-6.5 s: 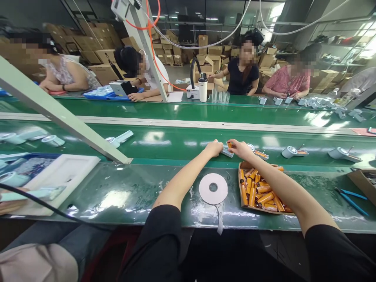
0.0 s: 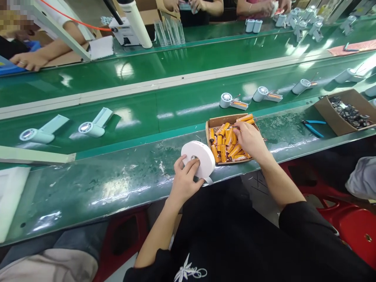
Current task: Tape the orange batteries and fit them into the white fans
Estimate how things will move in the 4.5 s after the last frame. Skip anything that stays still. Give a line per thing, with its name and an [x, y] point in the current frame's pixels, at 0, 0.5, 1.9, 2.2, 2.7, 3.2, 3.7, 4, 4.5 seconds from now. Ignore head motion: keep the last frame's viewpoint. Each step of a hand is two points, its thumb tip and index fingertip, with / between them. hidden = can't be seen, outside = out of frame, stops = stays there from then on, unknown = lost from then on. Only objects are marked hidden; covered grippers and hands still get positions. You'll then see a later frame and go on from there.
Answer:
white tape roll: [198, 159] [199, 161] [202, 156] [204, 157] [186, 167] [189, 170] stops
orange battery: hidden [247, 131] [220, 147] [228, 138] [259, 137] [306, 154] [255, 97] [206, 105] [200, 109]
white handheld fan: [96, 124] [96, 124] [96, 124] [96, 124] [96, 124] [135, 115] [196, 118] [197, 117] [200, 116]
left hand: [199, 174]/[200, 163] [200, 175]/[203, 165] [202, 171]/[208, 158] [213, 172]/[210, 157] [183, 177]/[184, 159] [137, 118]/[137, 116] [195, 121]/[194, 122] [200, 112]/[197, 113] [204, 110]/[202, 107]
right hand: [233, 130]/[231, 128] [238, 132]/[243, 127] [222, 149]/[222, 138] [230, 137]/[239, 121] [258, 143]/[277, 127] [291, 153]/[306, 155] [235, 111]/[241, 91] [204, 112]/[201, 98] [203, 116]/[199, 108]

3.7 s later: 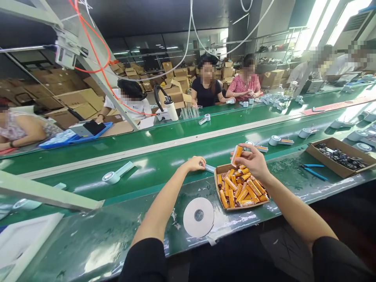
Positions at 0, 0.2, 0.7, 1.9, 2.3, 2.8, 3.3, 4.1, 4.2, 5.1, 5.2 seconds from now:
white tape roll: [199, 216] [199, 216] [199, 216] [199, 216] [199, 216] [199, 216] [199, 216] [167, 206] [173, 206] [204, 210] [204, 210]
orange battery: [237, 155] [211, 158] [206, 160] [213, 160] [215, 155] [222, 156] [229, 159] stops
white handheld fan: [204, 166] [204, 165] [205, 165] [212, 160] [212, 156] [218, 156] [225, 159] stops
left hand: [204, 168]/[203, 169] [208, 161]/[206, 161] [212, 159]/[209, 157] [217, 151]/[216, 153] [217, 148]/[218, 151] [219, 147]/[220, 151] [215, 156]/[215, 151] [182, 219]/[167, 206] [188, 220]/[174, 207] [198, 230]/[207, 216] [197, 231]/[208, 216]
right hand: [232, 161]/[236, 147] [211, 161]/[209, 152] [211, 164]/[208, 158] [222, 158]/[218, 158] [220, 159]/[219, 157] [228, 154]/[230, 155] [233, 152]/[235, 150] [224, 257]/[225, 254] [220, 209]/[219, 204] [229, 198]/[223, 189] [228, 200]/[221, 191]

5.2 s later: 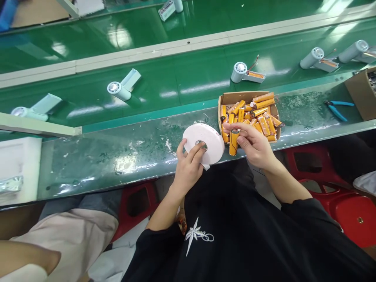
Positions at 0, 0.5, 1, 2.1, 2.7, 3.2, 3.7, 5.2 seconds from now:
white tape roll: [203, 144] [203, 141] [217, 141] [188, 148] stops
orange battery: [234, 142] [230, 141] [243, 140] [248, 157] [224, 165] [223, 165] [224, 170] hidden
white handheld fan: [123, 85] [123, 85] [123, 85] [123, 85] [123, 85] [123, 85] [123, 85] [189, 81]
left hand: [195, 159]/[207, 150] [196, 156]/[208, 146] [209, 156]/[222, 149] [199, 164]/[197, 153] [221, 170]/[223, 170] [221, 169]/[222, 163] [217, 170]/[218, 170] [186, 89]/[191, 87]
right hand: [237, 137]/[227, 126] [225, 149]/[221, 131] [237, 142]/[234, 135] [251, 160]/[257, 153] [222, 172]/[215, 159] [222, 170]/[215, 157] [222, 172]/[215, 165] [212, 56]/[207, 42]

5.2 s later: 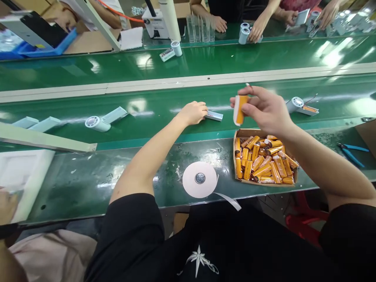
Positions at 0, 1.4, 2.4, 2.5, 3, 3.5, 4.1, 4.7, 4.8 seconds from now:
white tape roll: [200, 179] [200, 179] [197, 179] [194, 178] [202, 164] [205, 172] [219, 177] [226, 179] [228, 179]
orange battery: hidden [224, 111] [298, 132] stops
orange battery: hidden hidden hidden hidden hidden [248, 171] [275, 191] [290, 182] [295, 185]
white handheld fan: [207, 114] [217, 113] [285, 124] stops
left hand: [202, 119]/[206, 117] [218, 103]/[218, 107] [193, 195]/[198, 184] [198, 192]/[198, 180] [208, 181]/[203, 170] [211, 188]/[206, 178] [214, 191]/[222, 183] [225, 193]/[236, 186] [229, 193]/[239, 187]
right hand: [238, 107]/[234, 94] [222, 117]/[218, 114] [248, 113]/[250, 112] [252, 123]/[248, 128] [236, 226]/[242, 225] [243, 166]/[244, 162] [269, 186]/[256, 162] [276, 177]/[283, 155] [277, 180]/[296, 160]

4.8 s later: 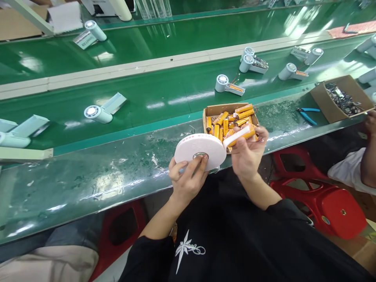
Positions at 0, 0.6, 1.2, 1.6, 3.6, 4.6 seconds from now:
white tape roll: [200, 153] [180, 159] [180, 159] [180, 159] [176, 164] [177, 147]
orange battery: [240, 136] [270, 126] [231, 98] [203, 94] [217, 90] [217, 90]
white handheld fan: [105, 109] [105, 109] [190, 103] [196, 103] [210, 95] [210, 95]
left hand: [205, 166]/[208, 156] [163, 146]/[162, 136] [188, 104]/[187, 104] [195, 94]/[197, 99] [178, 177]/[177, 166] [188, 163]/[177, 149]
right hand: [236, 140]/[251, 120] [260, 131]/[282, 115] [223, 105]/[228, 88] [200, 99]/[196, 95] [257, 144]/[253, 142] [260, 126]/[255, 122]

